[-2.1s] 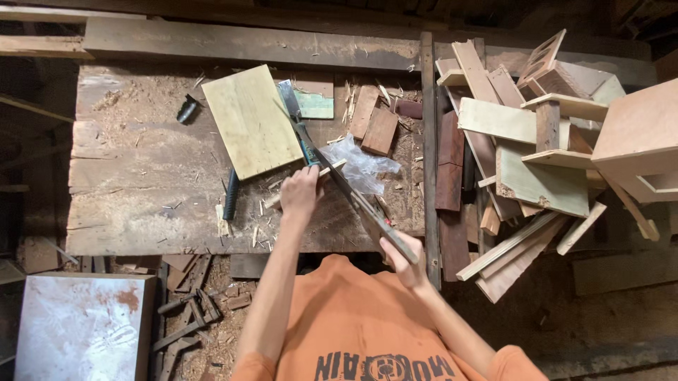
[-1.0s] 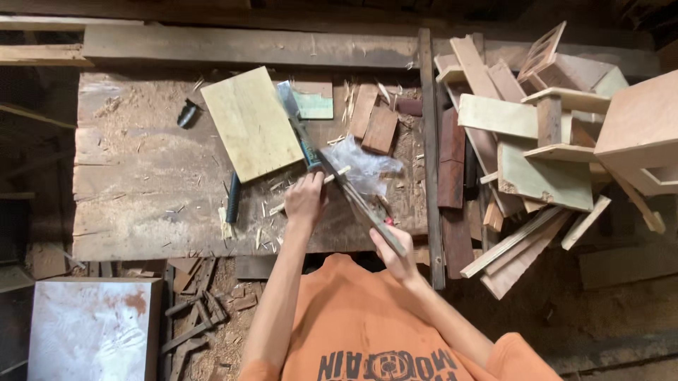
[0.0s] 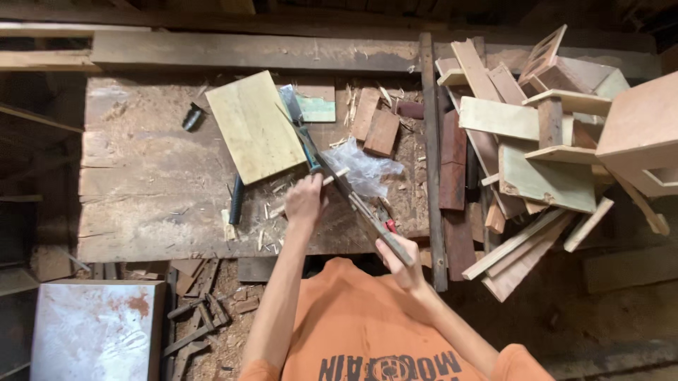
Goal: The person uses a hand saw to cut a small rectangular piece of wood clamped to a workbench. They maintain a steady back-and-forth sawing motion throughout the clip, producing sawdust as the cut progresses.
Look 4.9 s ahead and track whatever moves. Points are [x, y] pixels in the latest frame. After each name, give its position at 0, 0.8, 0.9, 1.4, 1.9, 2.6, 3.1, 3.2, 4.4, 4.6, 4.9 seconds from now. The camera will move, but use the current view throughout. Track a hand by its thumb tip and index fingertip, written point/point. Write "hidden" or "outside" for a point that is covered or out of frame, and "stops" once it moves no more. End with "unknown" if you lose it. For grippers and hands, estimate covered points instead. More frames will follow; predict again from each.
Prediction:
hand saw with wooden handle: [347, 193] [364, 219] [354, 205] [350, 204] [352, 200] [356, 206] [347, 192] [362, 223] [362, 213] [348, 191] [363, 216]
small thin rectangular plywood piece: [309, 194] [309, 197] [314, 202] [314, 205] [320, 204] [312, 196] stops
right hand: [382, 247]/[383, 255] [406, 276]/[408, 283] [392, 254]/[394, 262] [383, 252]/[385, 262] [385, 251]/[384, 256] [386, 257]/[386, 261] [382, 250]/[383, 256] [398, 276]/[395, 281] [402, 267]/[399, 270] [384, 248]/[389, 261] [403, 270]/[402, 278]

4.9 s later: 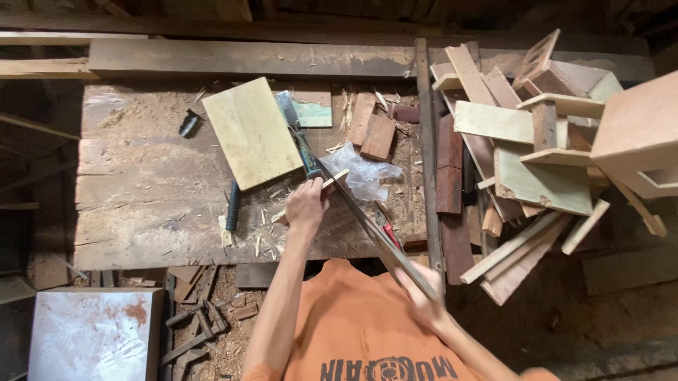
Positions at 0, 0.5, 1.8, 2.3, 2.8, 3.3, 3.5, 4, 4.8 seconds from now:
hand saw with wooden handle: [362, 219] [369, 225] [369, 199] [353, 198] [354, 204] [352, 208] [362, 224] [365, 224] [351, 210]
left hand: [323, 193]/[319, 184] [321, 189]/[315, 184] [326, 179]/[313, 184] [322, 190]/[309, 180] [321, 193]/[309, 181] [324, 187]/[317, 181] [318, 185]/[307, 182] [325, 185]/[313, 184] [322, 192]/[320, 191]
right hand: [402, 273]/[401, 281] [417, 284]/[416, 293] [413, 250]/[415, 265] [399, 249]/[404, 265] [398, 258]/[403, 272] [392, 259]/[397, 273] [405, 279]/[407, 284] [404, 277]/[404, 283] [385, 258]/[385, 263]

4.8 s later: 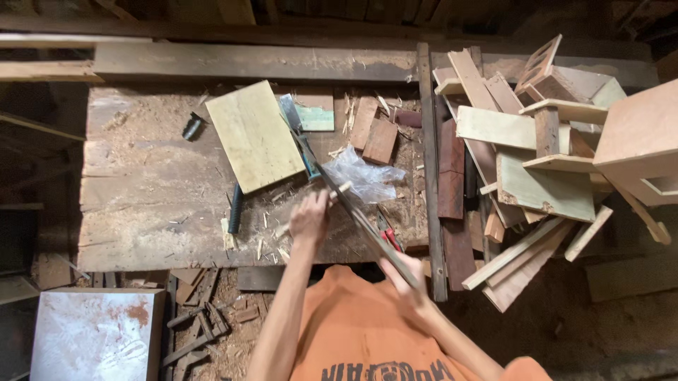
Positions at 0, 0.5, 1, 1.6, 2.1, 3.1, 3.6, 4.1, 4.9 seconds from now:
hand saw with wooden handle: [353, 213] [355, 216] [352, 210] [346, 205] [347, 202] [352, 208] [353, 211] [363, 227] [357, 224]
right hand: [387, 261]/[386, 266] [394, 272]/[389, 273] [388, 262]/[386, 263] [381, 257]/[384, 269] [386, 256]/[389, 266] [384, 260]/[387, 272] [386, 264]/[390, 276] [402, 287]/[406, 297] [392, 279]/[391, 281]

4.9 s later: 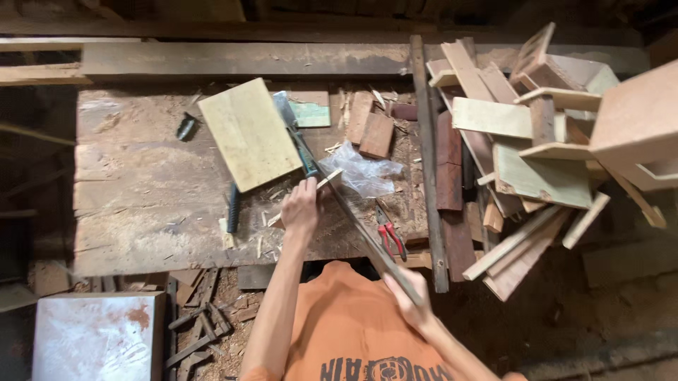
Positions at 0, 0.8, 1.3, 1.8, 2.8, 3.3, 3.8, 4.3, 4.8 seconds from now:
hand saw with wooden handle: [354, 221] [353, 214] [356, 215] [357, 223] [349, 209] [356, 219] [358, 222] [347, 207] [357, 220]
left hand: [316, 187]/[311, 184] [321, 189]/[320, 189] [325, 187]/[317, 190] [324, 191]/[320, 195] [318, 196]/[320, 192] [317, 196]/[317, 193] [321, 193]/[314, 187] [316, 197]/[319, 191] [319, 192]/[320, 189]
right hand: [390, 275]/[389, 278] [390, 268]/[393, 276] [391, 269]/[395, 281] [392, 277]/[394, 287] [384, 263]/[385, 271] [394, 271]/[396, 280] [396, 278]/[397, 287] [381, 262]/[385, 273] [392, 275]/[391, 278]

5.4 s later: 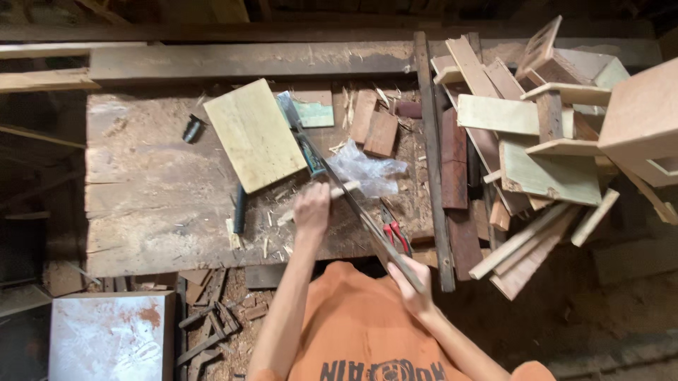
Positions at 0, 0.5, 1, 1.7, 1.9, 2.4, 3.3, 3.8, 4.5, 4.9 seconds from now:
hand saw with wooden handle: [358, 212] [355, 210] [354, 208] [348, 197] [360, 220] [364, 219] [353, 206] [345, 204] [367, 238] [357, 225]
left hand: [327, 190]/[325, 195] [319, 193]/[319, 192] [323, 194]/[324, 188] [323, 197]/[317, 184] [326, 198]/[317, 185] [328, 192]/[327, 189] [323, 199]/[321, 195] [318, 204]/[319, 198] [314, 198]/[314, 194] [317, 203]/[311, 193]
right hand: [394, 266]/[395, 275] [390, 265]/[393, 275] [390, 261]/[392, 270] [380, 253]/[383, 266] [396, 277]/[396, 281] [396, 276]/[396, 285] [385, 259]/[386, 266] [376, 255]/[377, 264] [407, 292]/[406, 298] [394, 279]/[394, 284]

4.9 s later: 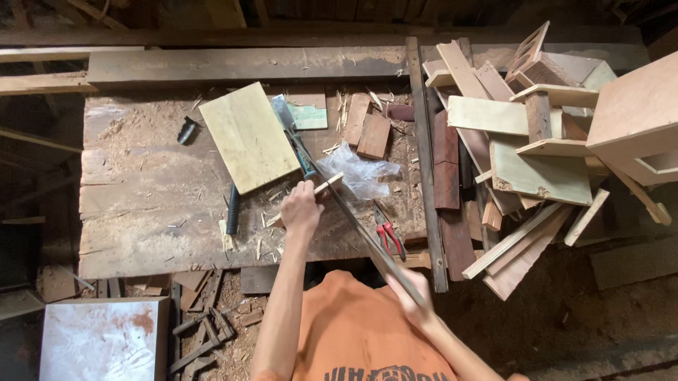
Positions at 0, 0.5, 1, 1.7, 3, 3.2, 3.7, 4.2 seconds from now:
right hand: [392, 278]/[392, 283] [397, 287]/[401, 296] [398, 280]/[395, 283] [396, 277]/[401, 286] [389, 263]/[390, 270] [408, 285]/[412, 297] [407, 285]/[405, 287] [411, 285]/[411, 291]

